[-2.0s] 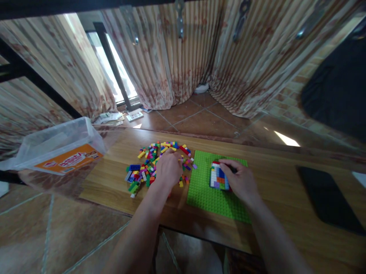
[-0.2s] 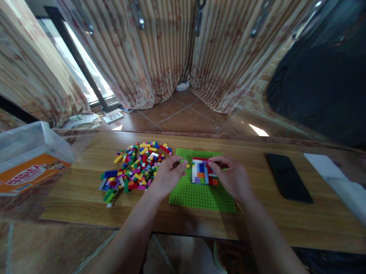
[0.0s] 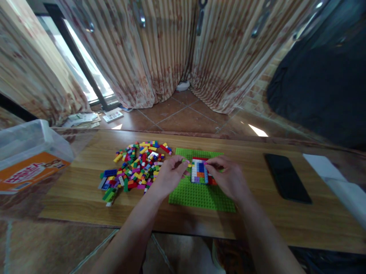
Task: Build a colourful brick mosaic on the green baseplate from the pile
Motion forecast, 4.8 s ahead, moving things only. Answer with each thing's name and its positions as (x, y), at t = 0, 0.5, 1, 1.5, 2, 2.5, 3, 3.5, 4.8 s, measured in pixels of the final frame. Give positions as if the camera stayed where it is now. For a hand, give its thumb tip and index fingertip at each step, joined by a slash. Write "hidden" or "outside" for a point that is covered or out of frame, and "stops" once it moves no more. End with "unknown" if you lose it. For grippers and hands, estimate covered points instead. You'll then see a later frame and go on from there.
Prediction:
small yellow brick: (190, 165) (202, 169) (203, 170) (204, 172) (205, 172) (205, 172) (201, 168) (199, 165) hidden
left hand: (190, 162)/(189, 166) (204, 165)/(203, 168) (204, 167)/(205, 169) (205, 168)/(206, 172) (205, 167)/(206, 170) (205, 169)/(206, 171) (201, 165)/(201, 170) (201, 161)/(200, 168) (195, 166)/(199, 168)
right hand: (207, 164)/(205, 167) (209, 164)/(204, 167) (209, 162)/(204, 163) (208, 161)/(207, 165) (210, 161)/(210, 159) (209, 162)/(209, 162) (212, 159)/(210, 161) (200, 167)/(197, 170) (205, 164)/(203, 166)

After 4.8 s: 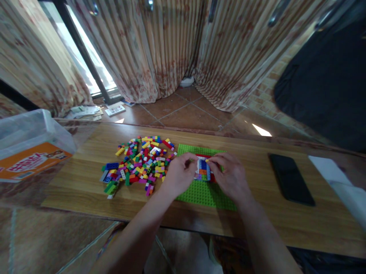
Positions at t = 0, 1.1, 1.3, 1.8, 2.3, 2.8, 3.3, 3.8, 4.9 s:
left hand: (198, 163)/(201, 164) (201, 167)/(211, 166) (201, 168)/(210, 165) (201, 168)/(210, 164) (202, 167)/(209, 164) (198, 164)/(205, 162) (202, 158)/(200, 158) (207, 163)/(207, 164) (198, 168)/(210, 162)
right hand: (208, 161)/(206, 163) (211, 158)/(210, 157) (210, 158)/(210, 157) (210, 158)/(208, 157) (207, 159)/(208, 157) (211, 156)/(209, 156) (210, 160)/(205, 159) (207, 162)/(204, 166) (211, 163)/(203, 163)

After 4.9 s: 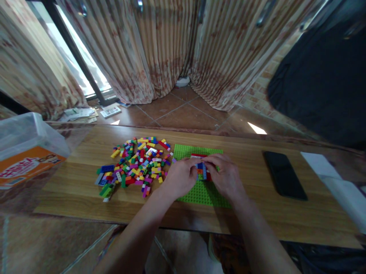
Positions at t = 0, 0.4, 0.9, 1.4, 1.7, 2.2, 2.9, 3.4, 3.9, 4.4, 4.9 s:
right hand: (207, 162)/(199, 163) (207, 161)/(200, 163) (207, 162)/(201, 164) (206, 162)/(201, 163) (207, 162)/(203, 161) (208, 158)/(206, 159) (206, 159)/(205, 165) (209, 159)/(207, 161) stops

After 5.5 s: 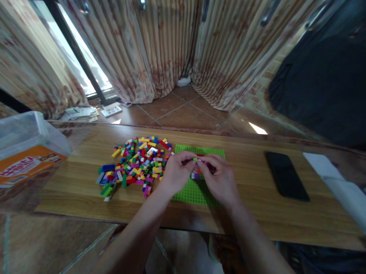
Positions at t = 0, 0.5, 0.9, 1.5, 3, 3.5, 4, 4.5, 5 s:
small lime green brick: (196, 160) hidden hidden hidden hidden hidden (203, 161) (199, 161) (200, 160)
right hand: (199, 163)/(196, 161) (208, 159)/(204, 160) (207, 162)/(203, 163) (207, 161)/(205, 162) (216, 154)/(213, 159) (216, 157)/(213, 160) (211, 160)/(207, 159) (205, 164)/(200, 161) (203, 163)/(198, 159)

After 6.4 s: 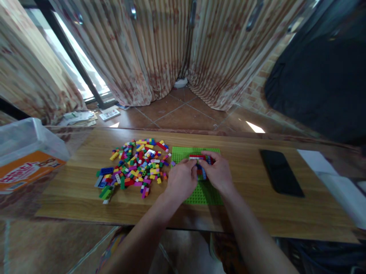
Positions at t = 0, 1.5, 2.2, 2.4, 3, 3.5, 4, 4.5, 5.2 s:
small yellow brick: (159, 181) (159, 181) (160, 180) (164, 177) (218, 158) (211, 162) (207, 169) (205, 169) hidden
left hand: (194, 167)/(199, 165) (144, 145)/(149, 140) (157, 151)/(163, 147) (163, 151)/(167, 149) (185, 163)/(191, 163) (190, 165)/(195, 166) (192, 166)/(196, 166) (192, 167)/(196, 166) (184, 163)/(189, 163)
right hand: (200, 159)/(200, 153) (162, 187)/(159, 184) (163, 180)/(160, 182) (168, 178)/(164, 181) (224, 159)/(219, 161) (215, 162)/(211, 163) (210, 167)/(208, 170) (207, 168)/(209, 170) (218, 155)/(217, 160)

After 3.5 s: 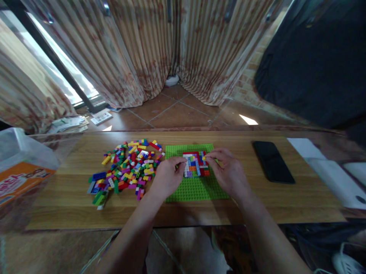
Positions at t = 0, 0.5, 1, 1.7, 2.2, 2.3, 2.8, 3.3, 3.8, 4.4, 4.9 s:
small yellow brick: (204, 158) (201, 166) (199, 166) hidden hidden hidden hidden hidden hidden hidden hidden
left hand: (184, 164)/(189, 163) (185, 164)/(190, 164) (186, 165)/(190, 164) (178, 162)/(183, 161) (180, 168)/(185, 168) (182, 168)/(185, 168) (181, 168)/(184, 167) (180, 167)/(181, 156) (186, 173)/(190, 163) (183, 165)/(185, 162) (161, 160)/(164, 158)
right hand: (207, 158)/(204, 160) (203, 163)/(202, 167) (201, 164)/(203, 167) (210, 150)/(210, 156) (206, 152)/(204, 158) (206, 153)/(204, 158) (204, 154)/(203, 158) (203, 156)/(203, 151) (207, 156)/(203, 150) stops

